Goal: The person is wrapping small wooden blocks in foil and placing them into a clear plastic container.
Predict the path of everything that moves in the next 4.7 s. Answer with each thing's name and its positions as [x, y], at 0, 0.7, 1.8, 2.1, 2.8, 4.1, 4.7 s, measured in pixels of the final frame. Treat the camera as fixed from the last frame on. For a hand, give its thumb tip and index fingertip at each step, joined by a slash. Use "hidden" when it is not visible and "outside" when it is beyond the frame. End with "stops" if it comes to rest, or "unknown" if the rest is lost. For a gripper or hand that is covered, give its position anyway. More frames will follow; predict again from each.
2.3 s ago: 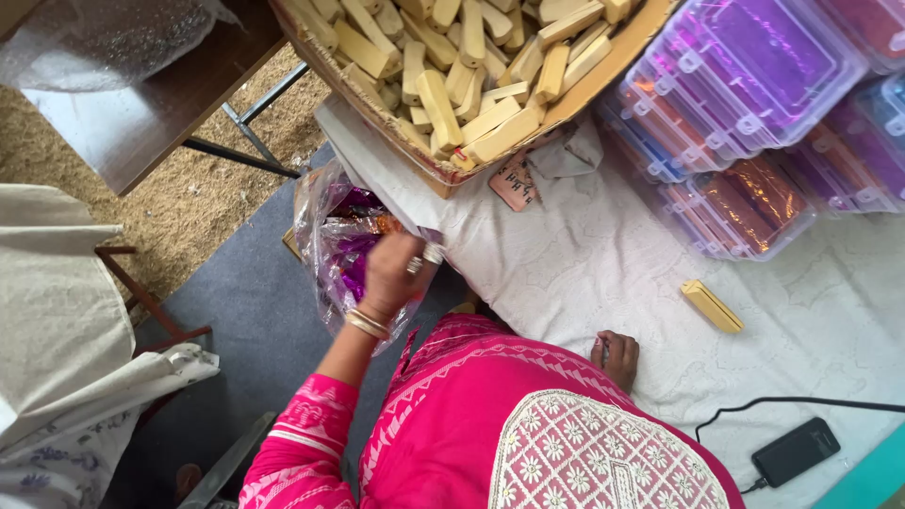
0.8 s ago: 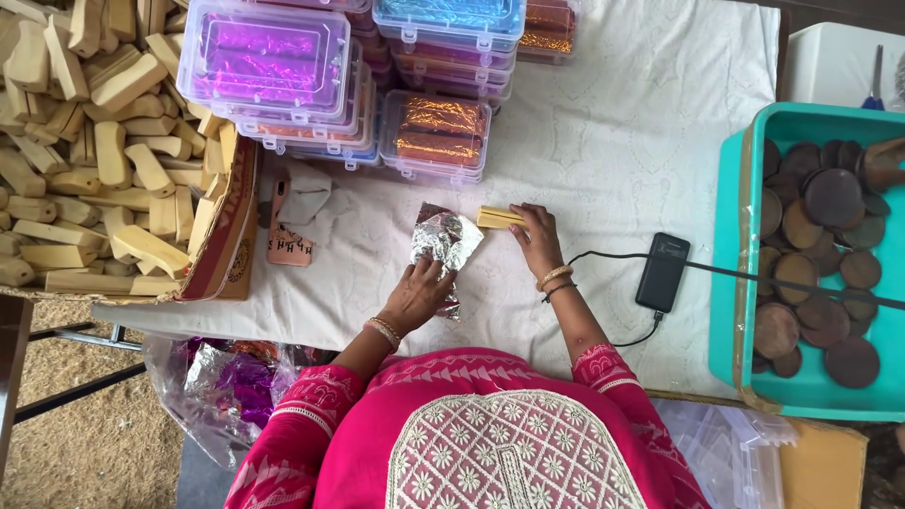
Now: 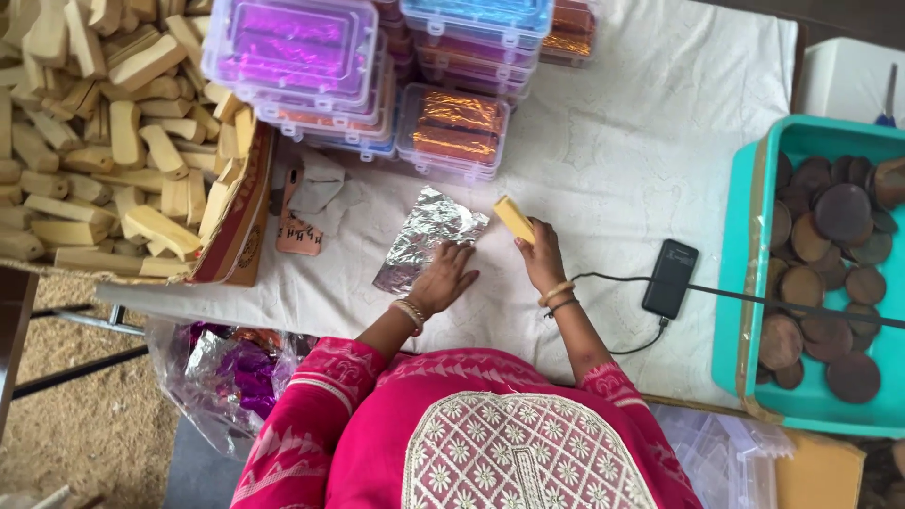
orange and silver foil sheet: [428, 238] [436, 226] [482, 227] [479, 236] [479, 236] [479, 249] [482, 239]
pair of wooden blocks: [515, 221] [442, 239] [476, 249] stops
left hand: [479, 274]/[474, 249] [444, 296]/[444, 282] [464, 281]/[466, 273] [455, 265]/[465, 225] [464, 266]/[466, 238] stops
right hand: [516, 239]/[527, 217] [464, 251]/[463, 226] [489, 256]/[489, 234] [490, 257]/[494, 240] [493, 263]/[494, 240] [475, 319]/[480, 286] [501, 264]/[495, 258]

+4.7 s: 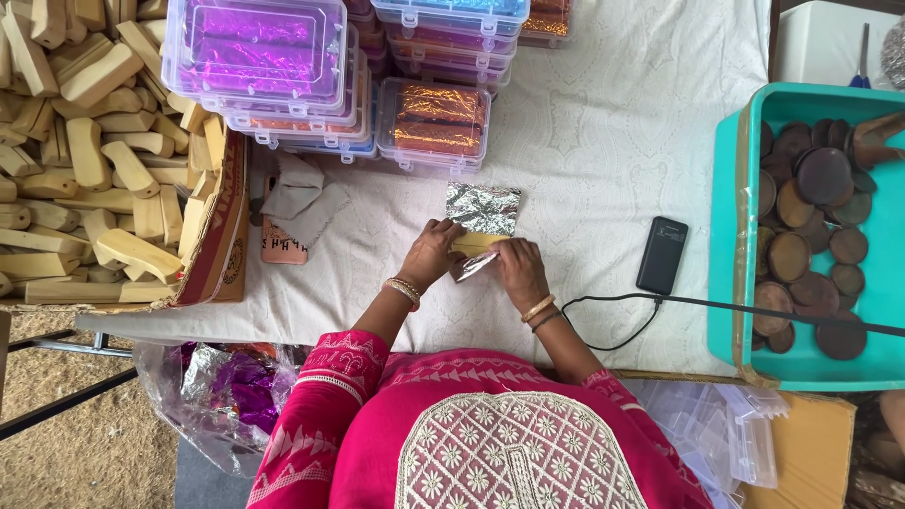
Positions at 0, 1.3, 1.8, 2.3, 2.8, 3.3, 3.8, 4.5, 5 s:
orange and silver foil sheet: [481, 229] [482, 219] [485, 219] [491, 220] [492, 220] [490, 219] [491, 214] stops
left hand: [462, 258]/[464, 232] [460, 226]/[458, 222] [477, 254]/[480, 246] [479, 252]/[487, 230] [475, 249]/[486, 227] [475, 246]/[471, 224] [476, 226]/[469, 222] [481, 217]/[468, 211] [478, 204]/[471, 200]
right hand: [501, 253]/[495, 247] [493, 233]/[498, 227] [494, 234]/[504, 220] [505, 228]/[510, 220] [495, 260]/[498, 228] [494, 253]/[501, 231] [497, 238]/[501, 222] [502, 239]/[509, 219] [501, 232]/[508, 212]

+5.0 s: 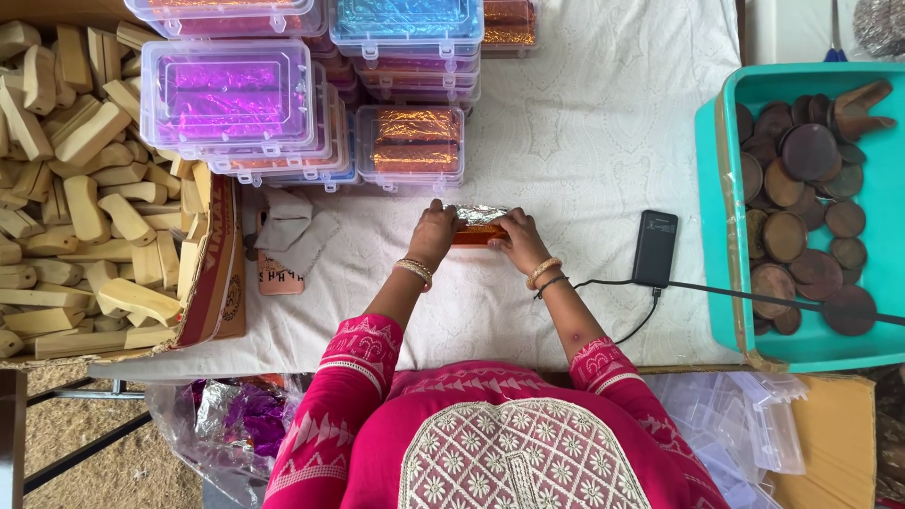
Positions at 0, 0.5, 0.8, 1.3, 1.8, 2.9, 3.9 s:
orange and silver foil sheet: [478, 226] [471, 225] [477, 225] [478, 230] [475, 228] [475, 222] [497, 181]
left hand: [460, 219]/[454, 216] [466, 237]/[453, 228] [464, 239]/[457, 226] [467, 235]/[462, 222] [463, 230]/[460, 222] [465, 233]/[464, 208] [398, 296]/[401, 276]
right hand: [486, 245]/[492, 224] [487, 240]/[487, 219] [487, 238]/[479, 195] [487, 233]/[480, 218] [486, 242]/[481, 213] [486, 232]/[479, 208] [512, 200]/[518, 156]

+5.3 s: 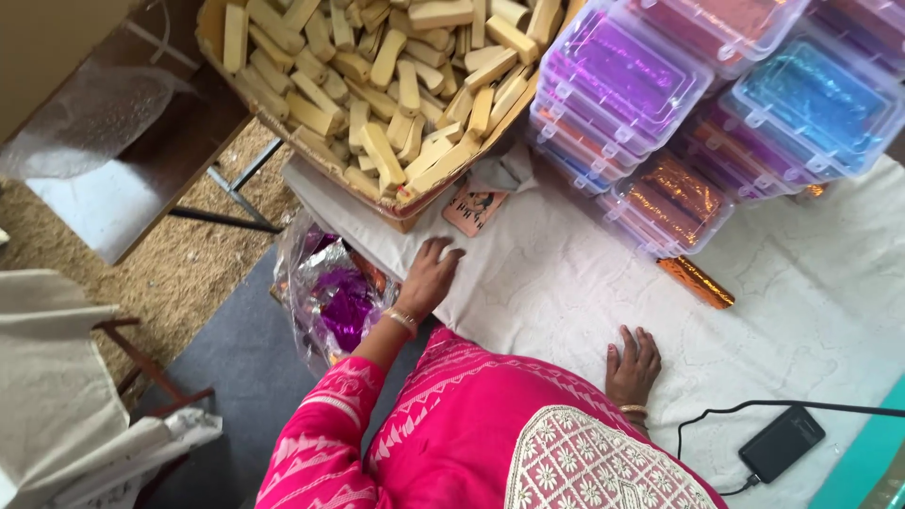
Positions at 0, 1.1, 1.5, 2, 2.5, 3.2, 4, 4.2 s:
white wiping cloth: [505, 173] [629, 356] [601, 366] [637, 386] [600, 311] [598, 320] [648, 368] [656, 372]
pale wooden block: [407, 86] [407, 86] [411, 92] [388, 99] [598, 331] [624, 332] [629, 332] [633, 314]
left hand: [454, 266]/[462, 253] [483, 140]/[486, 133] [430, 129]/[418, 96] [372, 92]/[377, 89] [589, 335]/[603, 323] [628, 353]/[643, 325] [606, 323]/[628, 312] [610, 306]/[629, 295]
right hand: [610, 345]/[624, 326] [637, 360]/[643, 346] [582, 376]/[603, 352] [634, 402]/[640, 372] [627, 338]/[643, 314] [623, 356]/[640, 336] [654, 369]/[644, 362] [663, 370]/[653, 365]

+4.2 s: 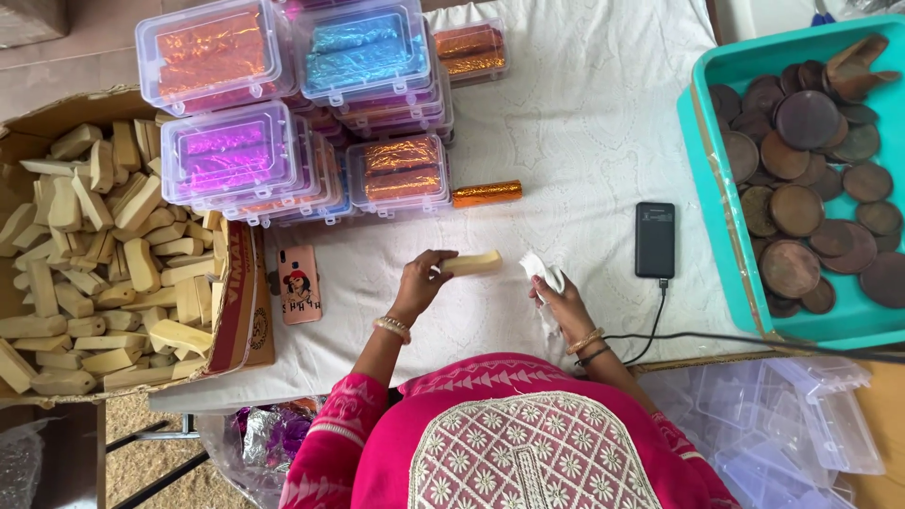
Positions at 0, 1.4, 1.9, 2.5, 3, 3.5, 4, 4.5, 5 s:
white wiping cloth: [543, 279] [529, 309] [532, 299] [482, 297] [510, 262] [491, 292] [535, 299] [532, 311] [534, 294]
pale wooden block: [181, 336] [148, 337] [249, 290] [469, 300] [478, 306] [490, 331] [487, 308] [479, 253] [489, 265]
left hand: [453, 274]/[457, 254] [215, 332]/[162, 328] [230, 312]/[229, 303] [458, 293]/[450, 260] [484, 311]/[464, 254] [498, 348]/[493, 312] [482, 320]/[478, 306] [473, 264]/[464, 243] [482, 278]/[474, 252]
right hand: [533, 279]/[532, 278] [527, 307]/[533, 308] [556, 279]/[555, 273] [476, 296]/[464, 302] [504, 267]/[505, 263] [481, 293]/[492, 293] [524, 280]/[525, 286] [526, 299]/[526, 309] [552, 278]/[539, 274]

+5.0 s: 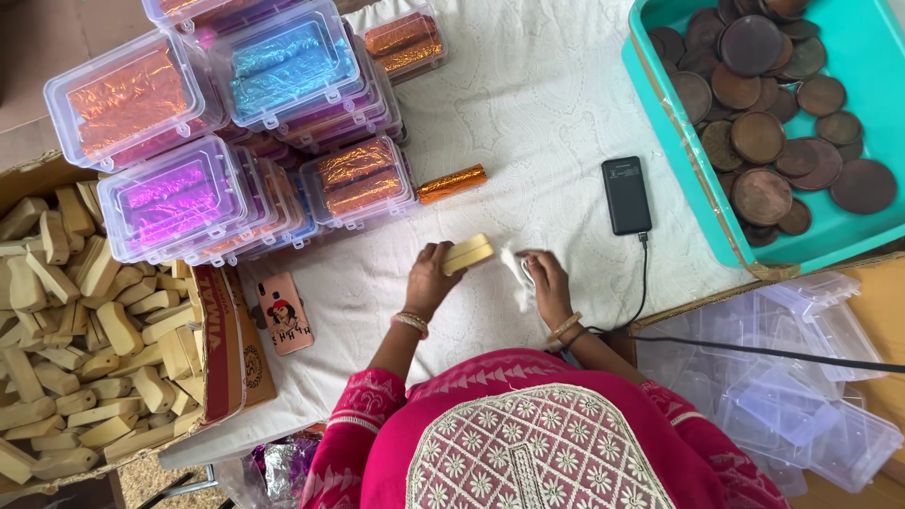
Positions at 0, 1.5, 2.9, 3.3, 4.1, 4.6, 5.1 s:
white wiping cloth: [519, 277] [481, 301] hidden hidden [269, 354] stops
pale wooden block: [464, 250] [484, 223] [438, 253] stops
pale wooden block: [468, 259] [491, 234] [441, 266] stops
crumpled orange foil sheet: hidden hidden hidden hidden [310, 440] [310, 440] [329, 459]
left hand: [465, 272]/[451, 248] [490, 245]/[471, 218] [332, 349]/[334, 335] [322, 343]/[285, 332] [294, 486]/[272, 452] [273, 462]/[266, 472] [354, 467]/[358, 474]
right hand: [533, 258]/[520, 257] [512, 261]/[484, 268] [469, 325]/[463, 322] [471, 324]/[466, 323] [478, 316]/[475, 314] [482, 310]/[480, 308] [483, 307]/[481, 305]

